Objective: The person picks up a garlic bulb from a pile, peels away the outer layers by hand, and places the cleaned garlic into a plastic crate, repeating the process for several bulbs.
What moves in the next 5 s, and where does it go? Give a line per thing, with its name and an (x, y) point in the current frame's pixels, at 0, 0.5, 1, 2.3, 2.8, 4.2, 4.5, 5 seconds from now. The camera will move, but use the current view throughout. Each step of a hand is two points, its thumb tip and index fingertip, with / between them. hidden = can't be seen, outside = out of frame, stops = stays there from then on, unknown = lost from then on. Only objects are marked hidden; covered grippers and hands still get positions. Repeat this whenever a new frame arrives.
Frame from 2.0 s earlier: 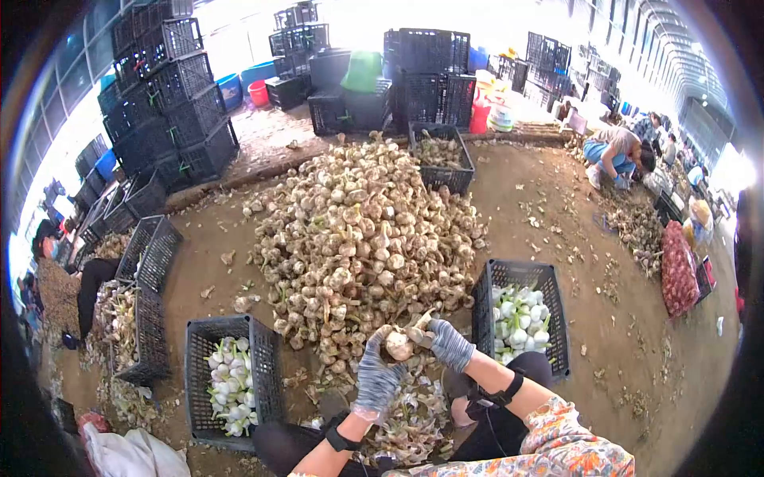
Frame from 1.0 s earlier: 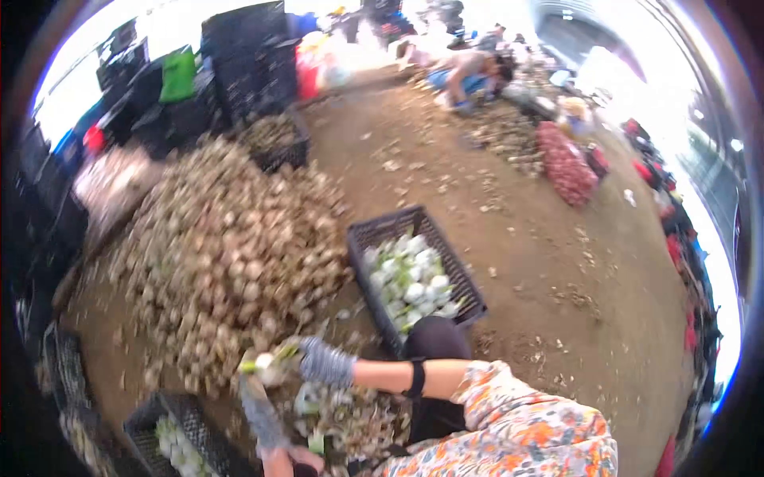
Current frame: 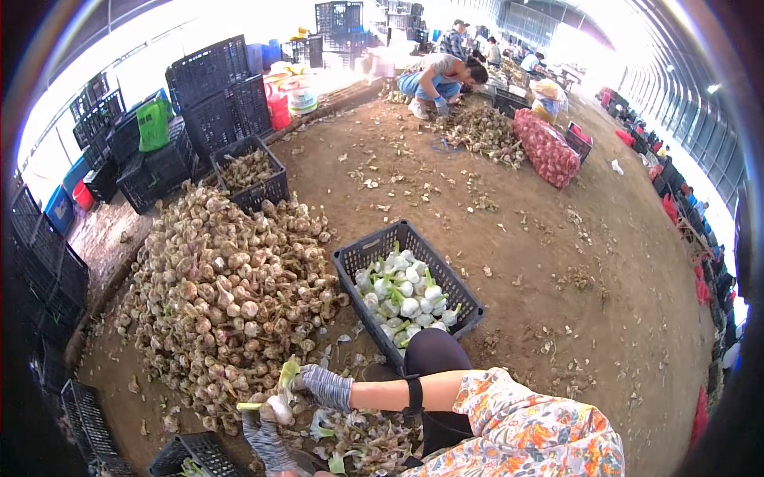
garlic bulb: (279, 409) (277, 408) (280, 405) (266, 407) (260, 395) (322, 397) (367, 366) hidden
left hand: (263, 405)/(262, 397) (260, 408)/(260, 400) (263, 406)/(264, 396) (271, 419)/(261, 401) (248, 406)/(257, 396) (309, 401)/(314, 398) (340, 400)/(330, 395) (357, 415)/(351, 411)
right hand: (288, 387)/(281, 388) (289, 383)/(284, 385) (290, 383)/(284, 383) (306, 392)/(301, 389) (330, 428)/(322, 420) (341, 373)/(338, 375) (369, 348)/(358, 354) (310, 381)/(305, 378)

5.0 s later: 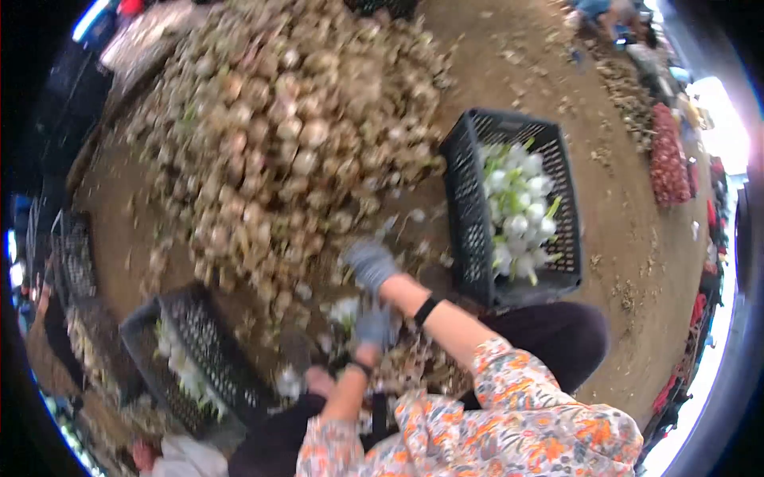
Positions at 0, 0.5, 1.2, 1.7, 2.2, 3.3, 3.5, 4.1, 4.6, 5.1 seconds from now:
garlic bulb: hidden hidden (401, 397) (397, 403) (401, 412) (347, 363) (363, 355) (343, 349) (381, 355) (395, 372)
left hand: (392, 321)/(384, 310) (372, 308)/(359, 290) (445, 447)/(395, 393) (427, 468)/(376, 361) (344, 428)/(411, 369) (305, 317)/(352, 318) (373, 359)/(348, 325) (308, 334)/(342, 333) (361, 362)/(357, 315) (369, 387)/(387, 338)
right hand: (359, 264)/(353, 256) (368, 250)/(372, 240) (411, 375)/(401, 323) (427, 382)/(410, 339) (455, 393)/(438, 377) (409, 363)/(389, 346) (404, 340)/(395, 333) (423, 374)/(419, 328) (396, 357)/(403, 313) (408, 366)/(399, 343)

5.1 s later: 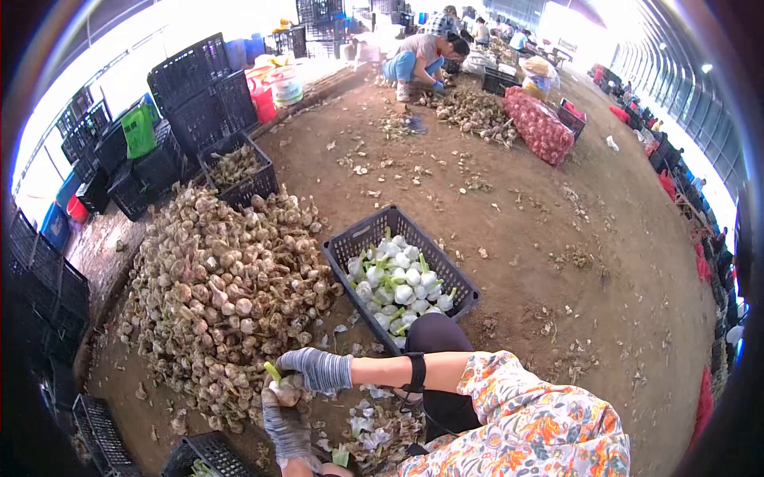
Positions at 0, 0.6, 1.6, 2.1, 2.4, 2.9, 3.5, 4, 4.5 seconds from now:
garlic bulb: (284, 389) (274, 389) (283, 388) (285, 390) (276, 380) (277, 391) (276, 387) (275, 382) (267, 378)
left hand: (264, 390)/(276, 375) (254, 383)/(260, 372) (291, 397)/(277, 373) (289, 399)/(281, 375) (268, 386)/(263, 371) (254, 387)/(275, 380) (253, 387)/(270, 374) (267, 386)/(267, 366) (271, 386)/(258, 362)
right hand: (288, 384)/(281, 375) (282, 385)/(274, 371) (292, 375)/(282, 364) (293, 371)/(286, 358) (293, 369)/(289, 354) (285, 380)/(278, 380) (287, 384)/(277, 364) (287, 366)/(283, 363) (286, 356)/(280, 351)

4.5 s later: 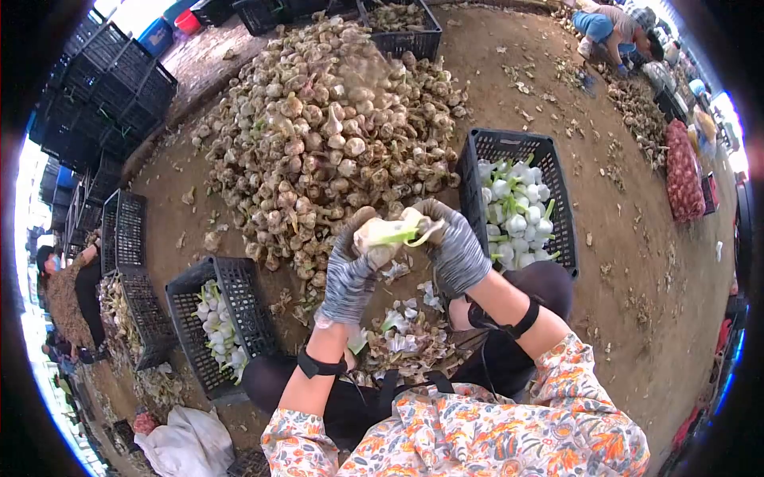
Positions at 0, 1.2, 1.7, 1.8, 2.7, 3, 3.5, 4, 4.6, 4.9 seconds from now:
garlic bulb: (377, 237) (382, 241) (383, 241) (379, 250) (389, 247) (394, 254) (394, 260) (379, 250) (367, 245) (370, 248)
left hand: (385, 252)/(372, 213) (375, 247)/(364, 221) (373, 250)/(363, 220) (368, 247)/(366, 224) (389, 250)/(369, 227) (390, 254)/(375, 230) (385, 258)/(379, 229) (377, 250)/(370, 235) (346, 242)/(351, 231) (349, 242)/(356, 234)
right hand: (416, 223)/(409, 213) (409, 240)/(407, 221) (407, 234)/(407, 218) (413, 232)/(414, 214) (409, 242)/(409, 228) (419, 236)/(417, 223) (400, 253)/(391, 239) (405, 251)/(401, 238) (413, 248)/(411, 239) (391, 246)/(387, 217)

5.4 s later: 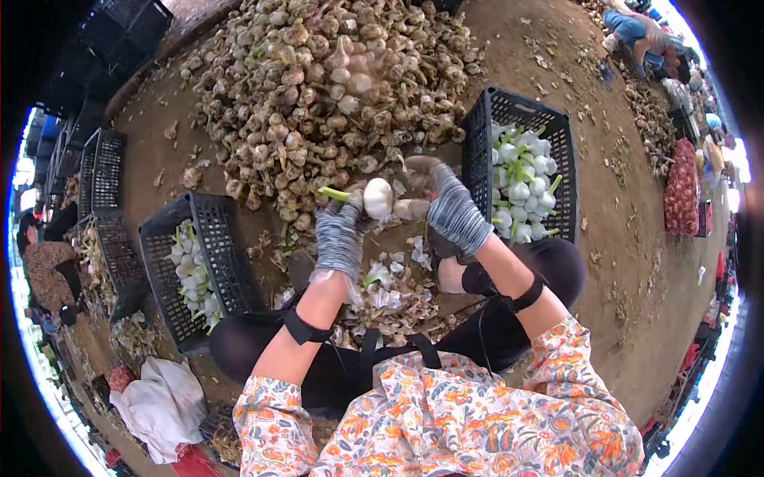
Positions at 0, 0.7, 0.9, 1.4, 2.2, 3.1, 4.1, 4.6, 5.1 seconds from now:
garlic bulb: hidden hidden hidden (382, 173) (403, 160) (387, 162) (386, 175) (388, 163) (396, 178)
left hand: (355, 193)/(360, 188) (308, 174)/(292, 159) (305, 164)/(292, 148) (384, 187)/(378, 160) (425, 199)/(395, 132) (411, 170)/(363, 127) (382, 164)/(380, 158) (362, 155)/(377, 137) (393, 184)/(388, 154)
right hand: (406, 198)/(409, 164) (450, 200)/(443, 202) (413, 209)/(409, 208) (400, 167)/(397, 155) (431, 155)/(426, 148) (414, 171)/(408, 163) (423, 172)/(413, 168) (443, 149)/(425, 138) (449, 152)/(442, 139)

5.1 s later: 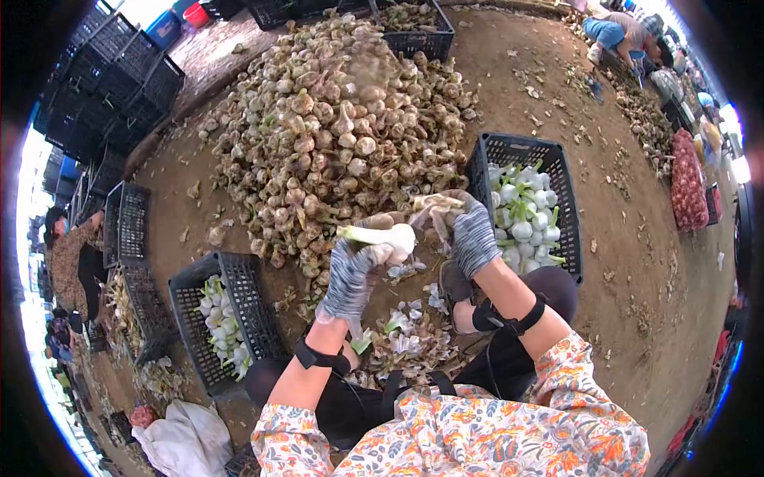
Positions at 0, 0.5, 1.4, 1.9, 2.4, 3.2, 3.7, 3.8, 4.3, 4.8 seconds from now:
garlic bulb: (395, 242) (375, 239) hidden hidden hidden hidden hidden hidden hidden hidden
garlic bulb: hidden hidden hidden (331, 195) (392, 248) (384, 248) (374, 242) (372, 243) (379, 242) (383, 260)
left hand: (393, 248)/(388, 222) (351, 229)/(371, 223) (325, 219)/(318, 203) (339, 201)/(329, 188) (414, 282)/(382, 226) (359, 235)/(378, 220) (386, 240)/(364, 223) (377, 234)/(369, 228) (390, 247)/(368, 223) (369, 254)/(369, 237)
right hand: (442, 211)/(435, 200) (416, 230)/(407, 226) (434, 207)/(429, 227) (412, 225)/(411, 233) (408, 232)/(405, 230) (410, 259)/(404, 240) (398, 253)/(396, 240) (402, 255)/(402, 245) (412, 248)/(402, 230) (426, 236)/(419, 228)

